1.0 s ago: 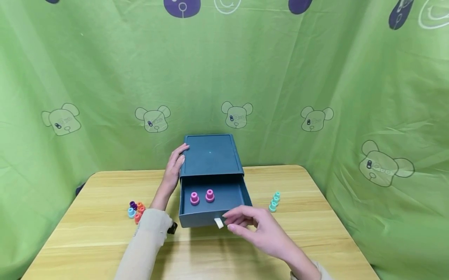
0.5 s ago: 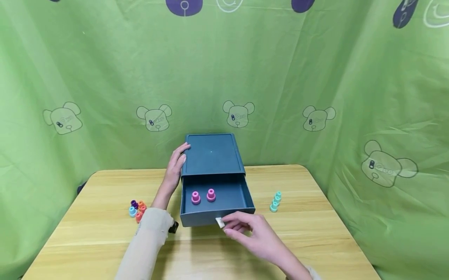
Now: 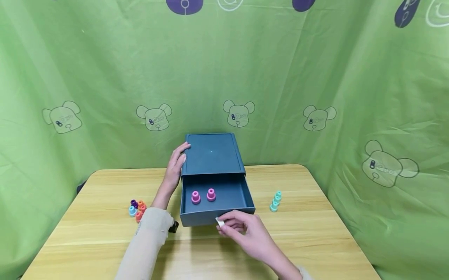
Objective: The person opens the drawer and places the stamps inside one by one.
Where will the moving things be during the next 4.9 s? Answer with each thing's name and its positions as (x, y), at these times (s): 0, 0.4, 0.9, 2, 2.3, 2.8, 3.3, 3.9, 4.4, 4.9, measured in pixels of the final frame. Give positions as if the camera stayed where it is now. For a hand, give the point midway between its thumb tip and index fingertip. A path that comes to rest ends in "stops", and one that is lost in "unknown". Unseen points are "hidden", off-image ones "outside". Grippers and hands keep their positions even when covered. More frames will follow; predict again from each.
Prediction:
dark blue drawer with white tab: (217, 203) (216, 202) (215, 202) (215, 194) (214, 191) (212, 187) (212, 184) stops
right hand: (230, 223) (227, 220) (227, 219) (226, 206) (226, 201) (226, 194) (225, 189) (225, 184) stops

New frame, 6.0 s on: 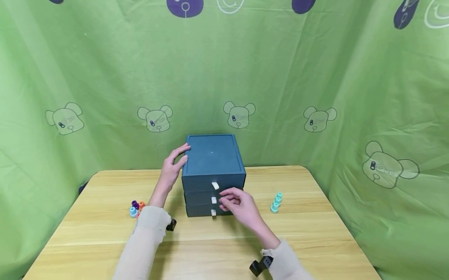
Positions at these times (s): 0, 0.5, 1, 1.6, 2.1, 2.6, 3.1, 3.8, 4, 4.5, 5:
dark blue drawer with white tab: (213, 198) (212, 199) (212, 199) (212, 200) (212, 201) (214, 203) (214, 205) (215, 211) (216, 214) (216, 217) (216, 219)
right hand: (232, 197) (226, 201) (224, 200) (224, 201) (224, 204) (225, 210) (226, 215) (226, 226) (227, 230) (227, 236) (227, 239)

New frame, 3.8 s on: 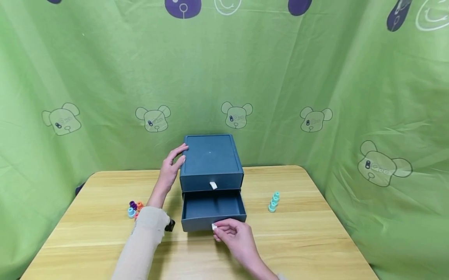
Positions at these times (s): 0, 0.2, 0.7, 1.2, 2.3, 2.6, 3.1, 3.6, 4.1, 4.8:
right hand: (224, 225) (225, 229) (225, 236) (225, 238) (264, 198) (281, 185) (284, 196) (283, 200) stops

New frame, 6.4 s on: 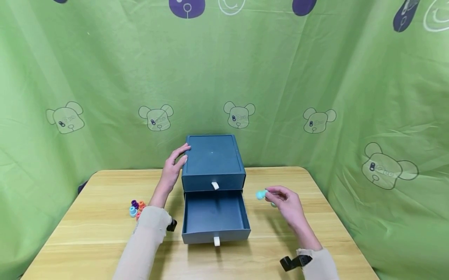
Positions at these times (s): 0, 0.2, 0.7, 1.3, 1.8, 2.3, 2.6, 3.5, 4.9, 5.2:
mint green stamp: (262, 194) (259, 193) (252, 193) (242, 192) (232, 194) (222, 196) (215, 198) (204, 205) (198, 215) (198, 217)
right hand: (276, 191) (274, 190) (267, 189) (257, 189) (248, 189) (238, 192) (230, 194) (218, 201) (211, 210) (211, 211)

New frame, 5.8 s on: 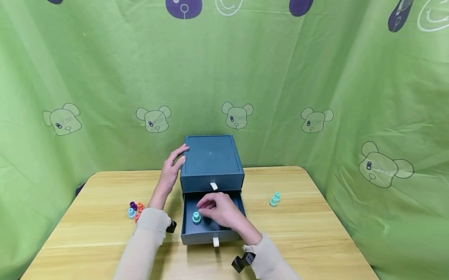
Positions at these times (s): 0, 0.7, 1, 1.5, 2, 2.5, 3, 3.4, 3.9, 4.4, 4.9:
mint green stamp: (274, 201) (274, 201) (274, 201) (274, 201) (274, 201) (274, 201) (272, 204) (271, 204) (271, 202) (270, 197) (265, 194)
right hand: (210, 208) (246, 192) (264, 186) (278, 184) (284, 190) (282, 197) (282, 199) (282, 199) (282, 196) (282, 192) (277, 189)

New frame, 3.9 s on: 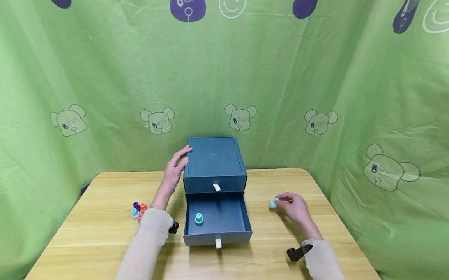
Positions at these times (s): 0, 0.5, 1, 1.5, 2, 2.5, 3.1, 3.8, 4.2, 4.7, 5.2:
mint green stamp: (274, 204) (273, 200) (268, 196) (262, 194) (255, 192) (242, 194) (227, 200) (216, 204) (212, 206) (210, 211) (210, 213)
right hand: (286, 198) (285, 195) (280, 191) (275, 189) (268, 189) (255, 191) (241, 196) (230, 200) (226, 201) (223, 206) (223, 209)

